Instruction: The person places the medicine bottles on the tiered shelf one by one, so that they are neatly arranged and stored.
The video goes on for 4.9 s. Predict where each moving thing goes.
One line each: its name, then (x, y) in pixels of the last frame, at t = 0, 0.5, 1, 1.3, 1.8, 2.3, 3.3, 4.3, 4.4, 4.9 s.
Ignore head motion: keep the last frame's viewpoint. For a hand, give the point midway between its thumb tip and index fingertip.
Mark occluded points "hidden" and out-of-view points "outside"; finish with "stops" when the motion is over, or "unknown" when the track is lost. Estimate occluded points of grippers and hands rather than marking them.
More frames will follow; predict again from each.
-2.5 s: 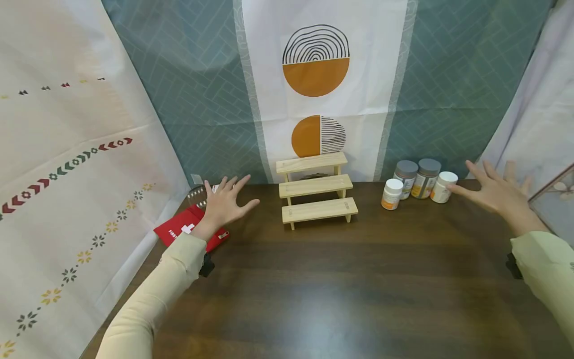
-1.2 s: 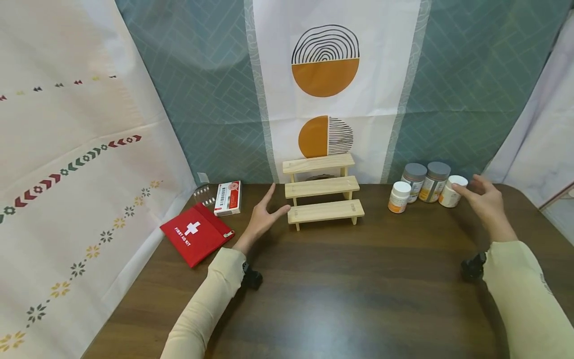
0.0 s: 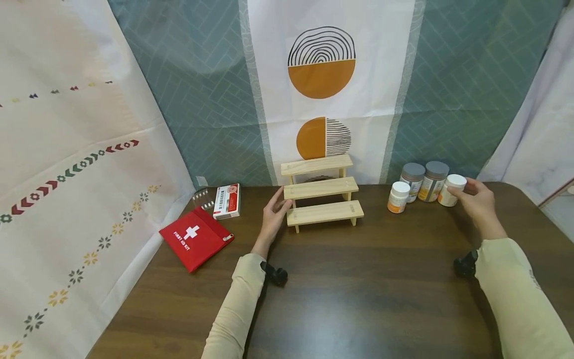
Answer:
small white medicine bottle: (451, 190) (451, 191) (463, 184) (471, 176) (471, 158) (456, 140) (382, 145) (337, 145) (333, 146) (308, 149)
right hand: (457, 182) (458, 181) (471, 175) (479, 167) (480, 146) (464, 127) (384, 134) (338, 134) (333, 135) (306, 139)

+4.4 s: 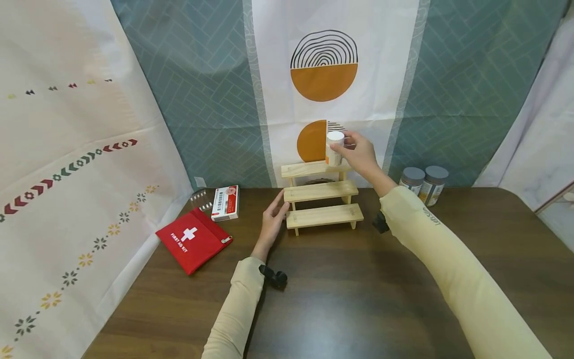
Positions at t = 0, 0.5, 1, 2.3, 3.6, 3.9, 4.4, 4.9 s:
small white medicine bottle: (335, 149) (309, 151) (296, 156) stops
right hand: (334, 138) (308, 141) (293, 145) (306, 151) (355, 168) (368, 170) (398, 162) (426, 161)

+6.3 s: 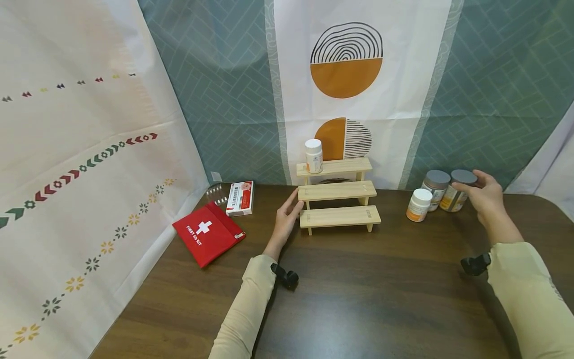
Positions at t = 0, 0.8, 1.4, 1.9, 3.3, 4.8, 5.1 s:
gray-capped medicine bottle: (457, 190) (458, 191) (466, 193) (474, 189) (453, 151) (360, 147) (353, 146)
right hand: (463, 175) (463, 177) (471, 178) (478, 175) (458, 133) (360, 132) (352, 132)

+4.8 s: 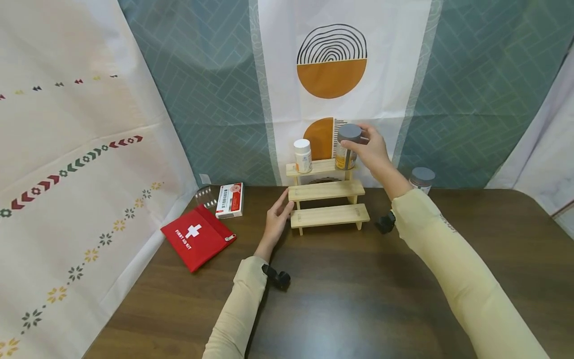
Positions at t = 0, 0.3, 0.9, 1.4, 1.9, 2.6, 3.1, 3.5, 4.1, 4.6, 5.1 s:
right hand: (347, 132) (340, 131) (337, 132) (336, 131) (335, 130) (352, 134) (364, 144) (376, 150) (408, 148) (423, 155) (424, 165)

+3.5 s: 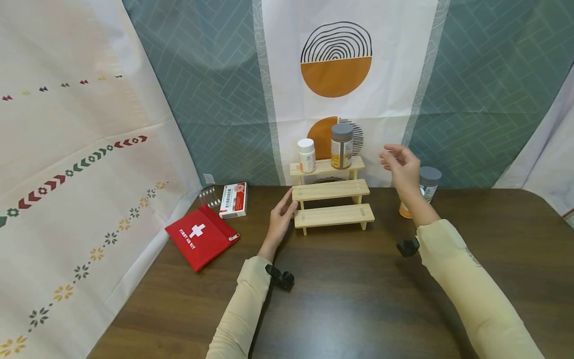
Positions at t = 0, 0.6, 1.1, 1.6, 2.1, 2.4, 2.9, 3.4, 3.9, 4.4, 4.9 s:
gray-capped medicine bottle: (429, 182) (429, 182) (429, 182) (429, 182) (425, 185) (425, 185) (425, 185) (425, 186) (425, 183) (432, 171) (428, 162)
right hand: (381, 149) (414, 147) (430, 155) (431, 165) (426, 171) (426, 172) (426, 172) (425, 171) (427, 167) (435, 153) (432, 144)

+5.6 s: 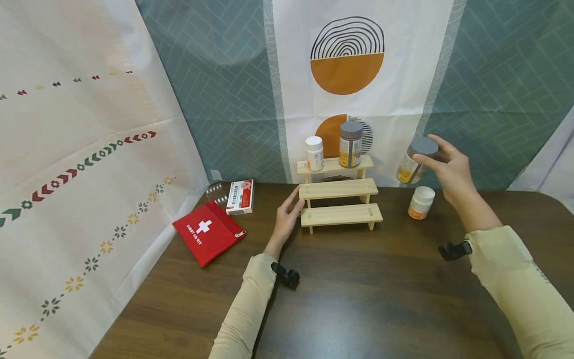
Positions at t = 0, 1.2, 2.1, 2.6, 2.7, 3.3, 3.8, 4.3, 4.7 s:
gray-capped medicine bottle: (417, 161) (364, 172) (327, 173) (326, 174) stops
right hand: (420, 142) (366, 154) (326, 158) (325, 159) (324, 159) (321, 158) (320, 158) (321, 158) (325, 161)

